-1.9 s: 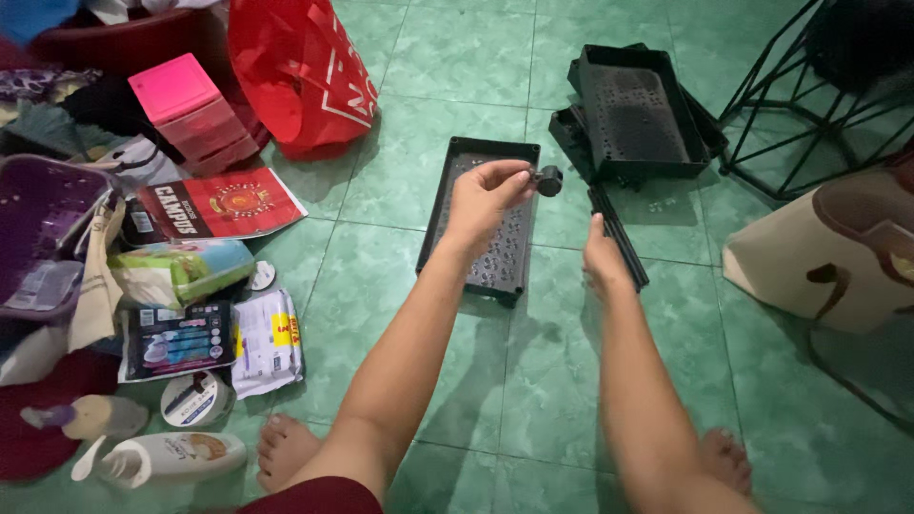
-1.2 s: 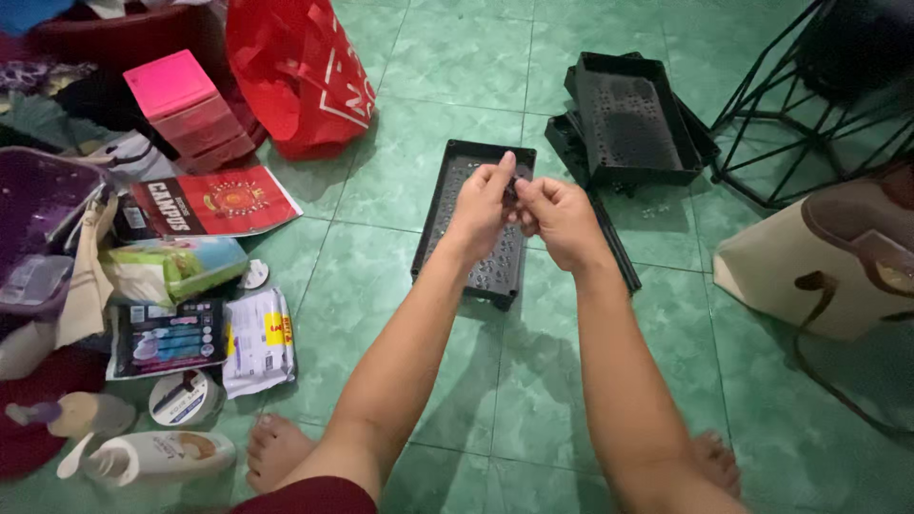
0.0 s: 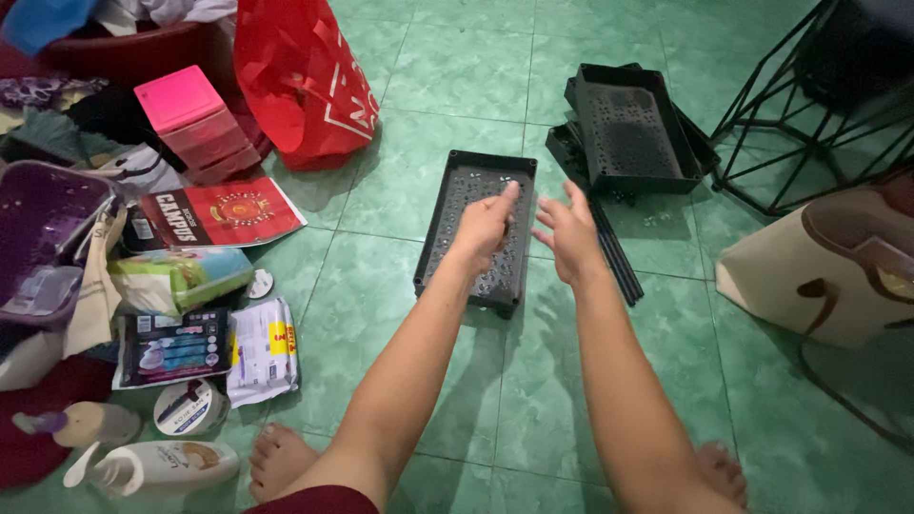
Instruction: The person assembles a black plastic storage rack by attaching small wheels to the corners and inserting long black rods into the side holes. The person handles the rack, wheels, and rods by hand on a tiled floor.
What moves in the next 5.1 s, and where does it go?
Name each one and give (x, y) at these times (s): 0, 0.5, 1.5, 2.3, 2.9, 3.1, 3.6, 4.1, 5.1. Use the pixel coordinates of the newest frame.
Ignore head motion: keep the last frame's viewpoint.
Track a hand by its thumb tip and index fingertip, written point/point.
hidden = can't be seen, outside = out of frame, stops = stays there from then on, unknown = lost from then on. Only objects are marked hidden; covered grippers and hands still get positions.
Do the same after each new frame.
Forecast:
black perforated plastic tray: (476, 230) (476, 230) (480, 228) (496, 187) (502, 188) (506, 185) (489, 149) (477, 171) (500, 140)
small black caster wheel: hidden hidden hidden hidden hidden hidden hidden (487, 231) (551, 185)
left hand: (511, 186)/(511, 215) (502, 197)/(513, 192) (439, 235)/(415, 230) (430, 212)/(429, 215) (433, 217)/(441, 223) (439, 210)/(441, 210) (398, 126)/(406, 134) (392, 104)/(395, 118) (500, 180)/(469, 158)
right hand: (545, 200)/(564, 182) (507, 214)/(502, 199) (548, 208)/(541, 200) (605, 199)/(600, 204) (547, 183)/(566, 162) (557, 194)/(569, 178) (515, 205)/(550, 174) (481, 245)/(493, 214) (532, 174)/(534, 162)

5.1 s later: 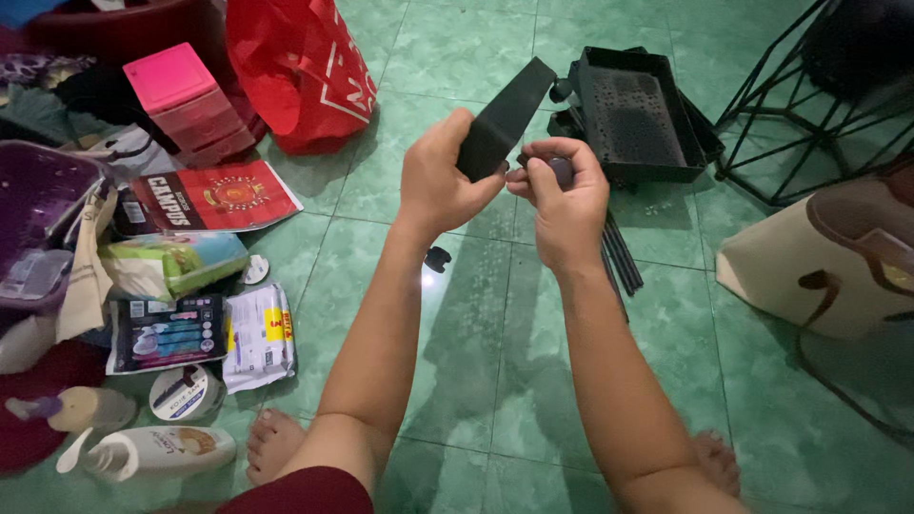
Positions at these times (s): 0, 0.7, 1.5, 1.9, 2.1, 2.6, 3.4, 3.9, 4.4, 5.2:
black perforated plastic tray: (503, 123) (514, 119) (520, 121) (518, 118) (518, 112) (495, 124) (474, 102) (484, 103) (487, 112) (478, 109)
small black caster wheel: (554, 171) (563, 171) (557, 166) (566, 163) (559, 162) (516, 177) (504, 142) (518, 149) (526, 146) (498, 152)
left hand: (501, 166)/(470, 142) (511, 173)/(475, 150) (517, 179)/(488, 150) (526, 178)/(491, 152) (518, 176)/(487, 141) (483, 175)/(459, 144) (470, 154)/(439, 131) (486, 155)/(453, 134) (489, 161)/(454, 139) (481, 152)/(449, 128)
right hand: (535, 160)/(537, 147) (545, 154)/(544, 159) (573, 151)/(559, 149) (560, 162)/(566, 142) (544, 170)/(562, 141) (585, 158)/(608, 91) (543, 190)/(555, 127) (522, 186)/(556, 113) (544, 156)/(515, 180) (553, 183)/(529, 157)

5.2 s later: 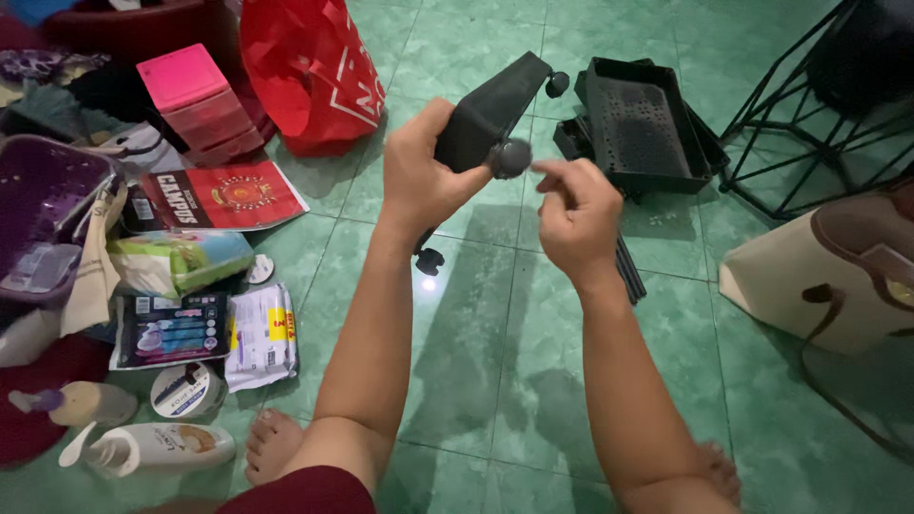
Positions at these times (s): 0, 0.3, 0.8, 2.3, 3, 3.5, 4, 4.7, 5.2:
black perforated plastic tray: (491, 114) (496, 160) (489, 153) (496, 151) (566, 102) (564, 109) (551, 107) (553, 119) (568, 122)
small black caster wheel: (510, 157) (458, 170) (428, 166) (323, 118) (452, 50) (448, 72) (437, 74) (444, 93) (459, 85)
left hand: (492, 157)/(462, 133) (460, 163)/(428, 134) (435, 157)/(405, 130) (369, 132)/(351, 110) (583, 176)/(554, 159) (574, 168)/(557, 161) (558, 162)/(551, 159) (547, 186)/(517, 161) (511, 207)/(513, 202)
right hand: (562, 189)/(540, 163) (618, 161)/(696, 110) (634, 179)/(676, 142) (597, 182)/(635, 142) (601, 164)/(642, 141) (594, 165)/(639, 125) (583, 165)/(626, 121) (576, 169)/(622, 125) (600, 162)/(650, 123)

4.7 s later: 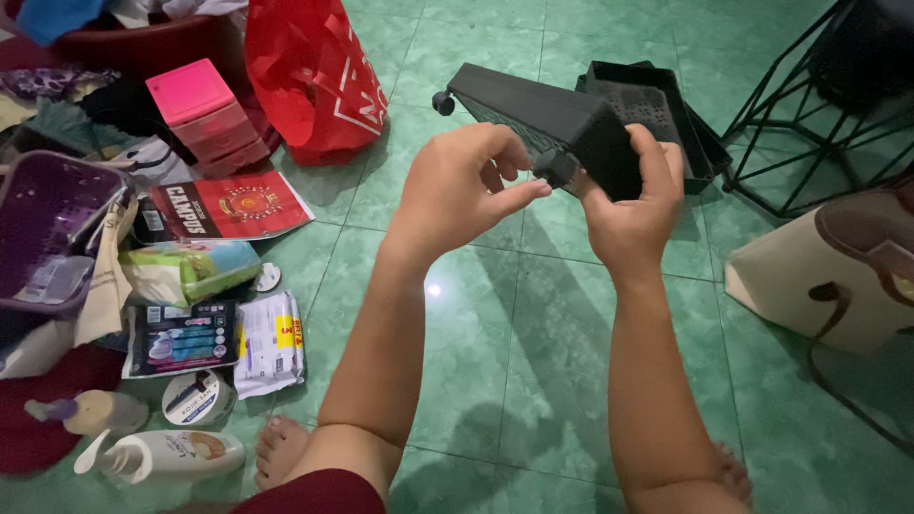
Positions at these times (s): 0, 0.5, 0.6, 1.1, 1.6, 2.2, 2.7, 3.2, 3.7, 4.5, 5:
black perforated plastic tray: (550, 126) (565, 128) (574, 127) (582, 131) (568, 126) (562, 130) (563, 118) (558, 123) (574, 117) (555, 129) (607, 103)
small black caster wheel: (443, 103) (458, 95) (468, 90) (481, 95) (455, 100) (457, 106) (444, 78) (438, 86) (459, 61) (438, 97) hidden
left hand: (545, 191)/(515, 168) (511, 213)/(513, 207) (513, 225)/(514, 221) (525, 191)/(536, 140) (560, 147)/(544, 125) (553, 144)/(577, 207) (536, 188)/(523, 187) (583, 172)/(576, 181) (533, 180)/(521, 202) (548, 153)/(528, 174) (484, 261)/(484, 239)
right hand: (575, 174)/(618, 130) (598, 167)/(646, 127) (606, 164)/(658, 124) (616, 163)/(668, 128) (586, 169)/(638, 130) (594, 173)/(635, 130) (604, 162)/(657, 121) (599, 166)/(648, 126) (623, 154)/(672, 122) (592, 172)/(638, 133) (694, 142)/(745, 113)

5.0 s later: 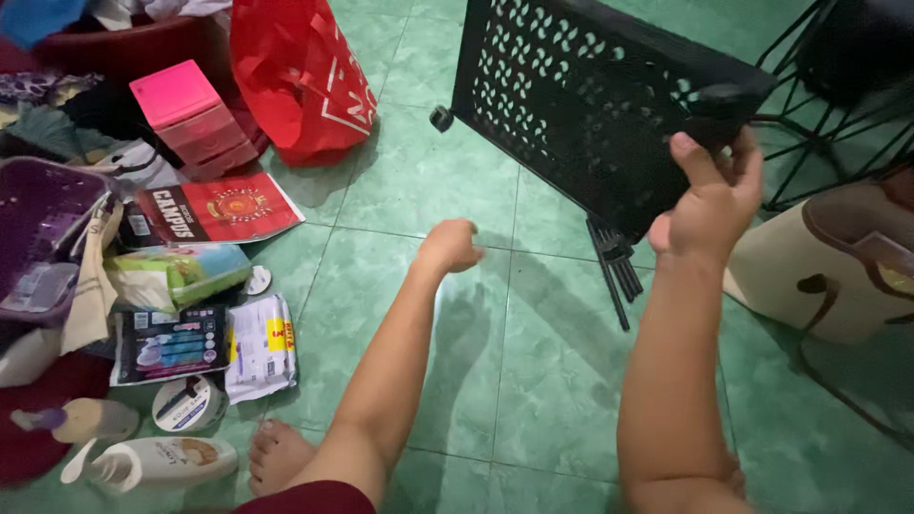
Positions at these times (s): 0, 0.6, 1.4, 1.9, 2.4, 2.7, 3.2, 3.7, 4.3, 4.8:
black perforated plastic tray: (593, 100) (581, 99) (592, 85) (618, 62) (561, 68) (428, 145) (468, 169) (475, 210) (470, 234) (470, 234)
bunch of black rods: (614, 264) (614, 264) (614, 264) (614, 264) (614, 264) (614, 264) hidden hidden (606, 244) (591, 243)
left hand: (475, 260)/(475, 238) (436, 145)/(394, 119) (546, 231)/(556, 185) (542, 206)/(499, 227) (464, 130)/(472, 127) (369, 114)/(410, 133) (449, 194)/(456, 192) (475, 242)/(471, 241) (495, 262)/(497, 276) (531, 237)/(533, 248)
right hand: (679, 137)/(728, 107) (691, 143)/(730, 108) (653, 137)/(695, 125) (665, 94)/(708, 84) (590, 121)/(646, 104) (493, 219)/(500, 198) (568, 188)/(580, 127) (593, 201)/(604, 183) (603, 278)/(632, 267) (602, 280)/(619, 272)

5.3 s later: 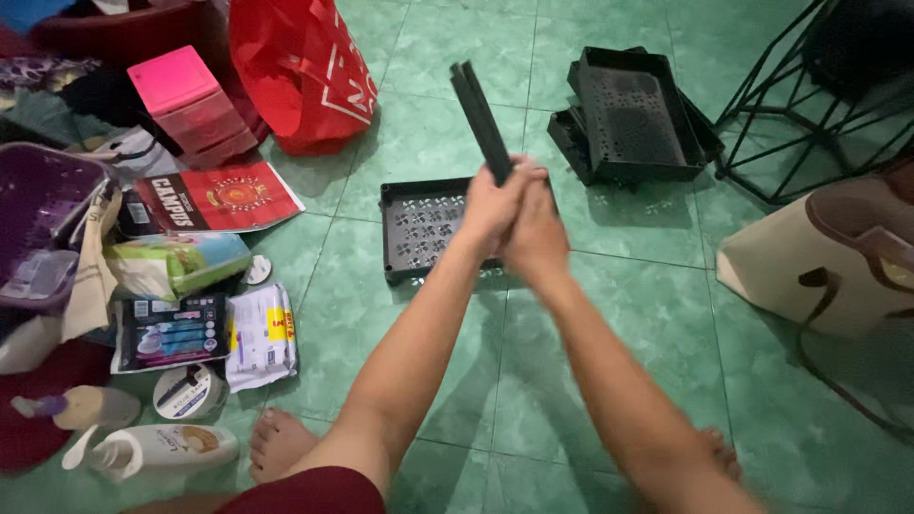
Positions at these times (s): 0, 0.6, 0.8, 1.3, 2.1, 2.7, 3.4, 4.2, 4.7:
bunch of black rods: (488, 140) (524, 184) (542, 196) (539, 210) (494, 153) (255, 105) (508, 144) (560, 193) (495, 149)
single black rod: hidden hidden hidden hidden (552, 213) (370, 118) (569, 208) (634, 200) (633, 213)
left hand: (535, 168)/(527, 164) (553, 207)/(546, 205) (570, 210)/(564, 224) (557, 237)/(541, 253) (534, 165)/(530, 173) (292, 81)/(306, 87) (535, 147)/(540, 174) (575, 213)/(540, 229) (517, 151)/(521, 171)
right hand: (500, 218)/(527, 175) (557, 161)/(559, 150) (589, 161)/(578, 168) (836, 152)/(811, 150) (523, 192)/(526, 209) (572, 189)/(570, 207) (552, 172)/(545, 176) (677, 135)/(662, 173) (637, 143)/(615, 148)

